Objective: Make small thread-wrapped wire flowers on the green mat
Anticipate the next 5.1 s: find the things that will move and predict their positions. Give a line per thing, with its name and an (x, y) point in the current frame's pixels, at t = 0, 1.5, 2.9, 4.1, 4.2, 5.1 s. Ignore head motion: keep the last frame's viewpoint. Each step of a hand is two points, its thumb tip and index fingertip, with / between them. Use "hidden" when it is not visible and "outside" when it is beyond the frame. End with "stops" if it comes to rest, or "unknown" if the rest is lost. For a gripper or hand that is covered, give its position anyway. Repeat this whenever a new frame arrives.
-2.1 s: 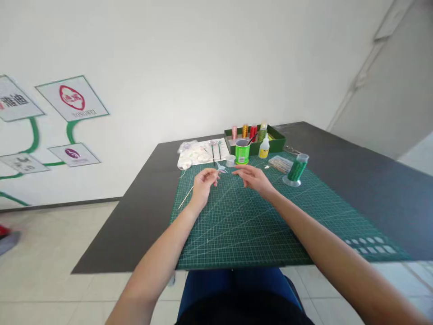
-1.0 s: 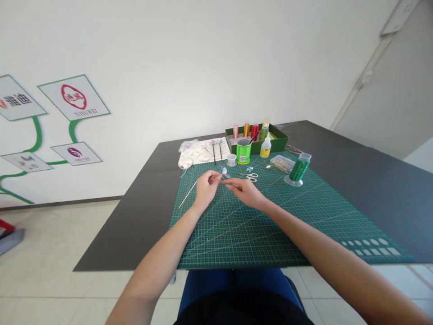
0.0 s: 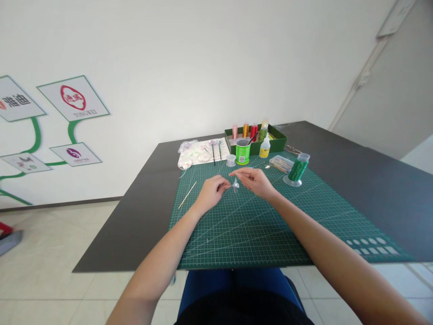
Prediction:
pale blue and lilac wire flower: (235, 184) (232, 179) (227, 175) (231, 185) (230, 186) (231, 189)
left hand: (229, 185)/(230, 189) (227, 178)/(227, 181) (221, 179)/(222, 183) (222, 183)/(225, 187) (221, 183)/(226, 187) (225, 186)/(228, 190)
right hand: (236, 174)/(230, 177) (234, 180)/(228, 180) (233, 187)/(223, 187) (237, 184)/(226, 184) (237, 185)/(227, 185) (242, 187)/(228, 185)

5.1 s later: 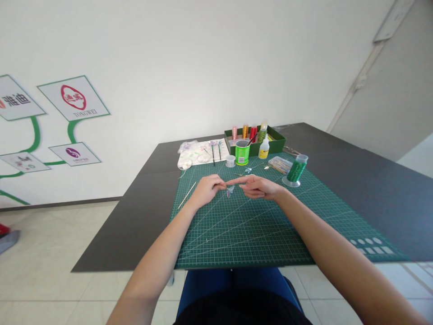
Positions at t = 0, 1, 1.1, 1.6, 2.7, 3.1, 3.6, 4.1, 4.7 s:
pale blue and lilac wire flower: (229, 190) (230, 188) (229, 185) (226, 175) (220, 169) (225, 178) (228, 174) (230, 172) (232, 173)
left hand: (224, 186)/(226, 190) (229, 188)/(228, 189) (228, 185)/(226, 186) (223, 178)/(221, 179) (219, 173)/(218, 174) (225, 177)/(225, 179) (228, 179)/(226, 179) (229, 179)/(229, 178) (230, 181)/(230, 178)
right hand: (241, 187)/(226, 185) (243, 188)/(229, 186) (243, 189)/(228, 187) (238, 190)/(224, 187) (250, 165)/(253, 162) (220, 187)/(220, 183) (224, 180)/(225, 179) (227, 178)/(227, 176) (230, 178)/(231, 179)

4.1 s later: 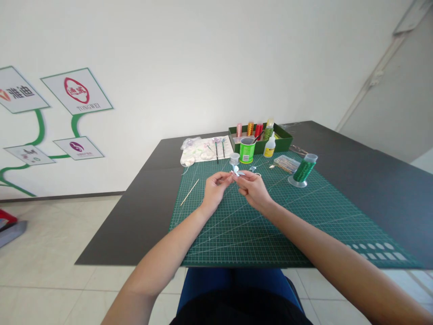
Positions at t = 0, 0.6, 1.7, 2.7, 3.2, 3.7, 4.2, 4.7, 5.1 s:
pale blue and lilac wire flower: (235, 171) (237, 171) (236, 169) (250, 160) (247, 162) (246, 162) (245, 166) (242, 170) (236, 174)
left hand: (234, 177)/(233, 177) (235, 180)/(235, 176) (236, 179)/(237, 189) (235, 188)/(231, 174) (242, 203)/(237, 176) (243, 204)/(239, 181) (242, 201)/(239, 182) (233, 184)/(236, 179) (233, 181)/(234, 178)
right hand: (232, 176)/(232, 174) (235, 177)/(236, 177) (236, 175)/(237, 175) (249, 166)/(249, 165) (245, 167)/(246, 167) (244, 168)/(245, 168) (244, 172)/(243, 171) (240, 175)/(240, 174) (235, 180)/(237, 179)

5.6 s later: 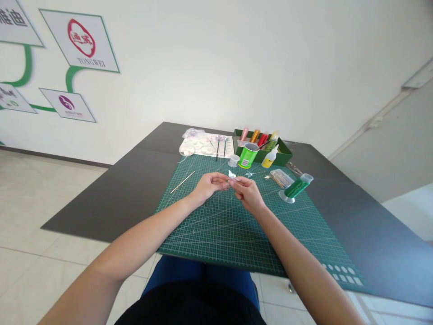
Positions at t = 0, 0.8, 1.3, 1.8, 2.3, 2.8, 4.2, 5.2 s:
pale blue and lilac wire flower: (232, 176) (225, 173) (226, 180) (231, 189) (232, 191) (233, 183) (222, 173) (228, 185)
left hand: (231, 186)/(229, 180) (221, 179)/(222, 177) (218, 180)/(222, 183) (222, 186)/(225, 190) (225, 187)/(227, 192) (225, 183)/(226, 186) (217, 176)/(217, 178) (219, 182)/(223, 187)
right hand: (229, 182)/(230, 182) (232, 182)/(228, 186) (236, 180)/(231, 184) (239, 178)/(231, 174) (237, 179)/(230, 175) (232, 184)/(227, 183) (234, 186)/(229, 189) (242, 181)/(233, 175)

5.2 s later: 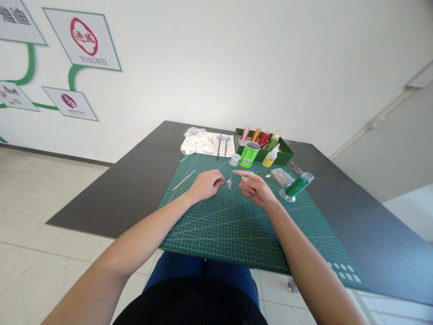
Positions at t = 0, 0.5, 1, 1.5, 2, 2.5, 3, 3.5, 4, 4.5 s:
left hand: (220, 181)/(224, 185) (224, 184)/(227, 188) (228, 183)/(228, 187) (227, 181)/(228, 184) (226, 181)/(227, 184) (227, 182)/(226, 185) (224, 179)/(225, 182) stops
right hand: (242, 179)/(234, 173) (242, 177)/(234, 169) (240, 178)/(232, 172) (237, 181)/(231, 174) (234, 183)/(228, 179) (230, 188)/(224, 185) (229, 189)/(222, 188) (229, 190)/(221, 190) stops

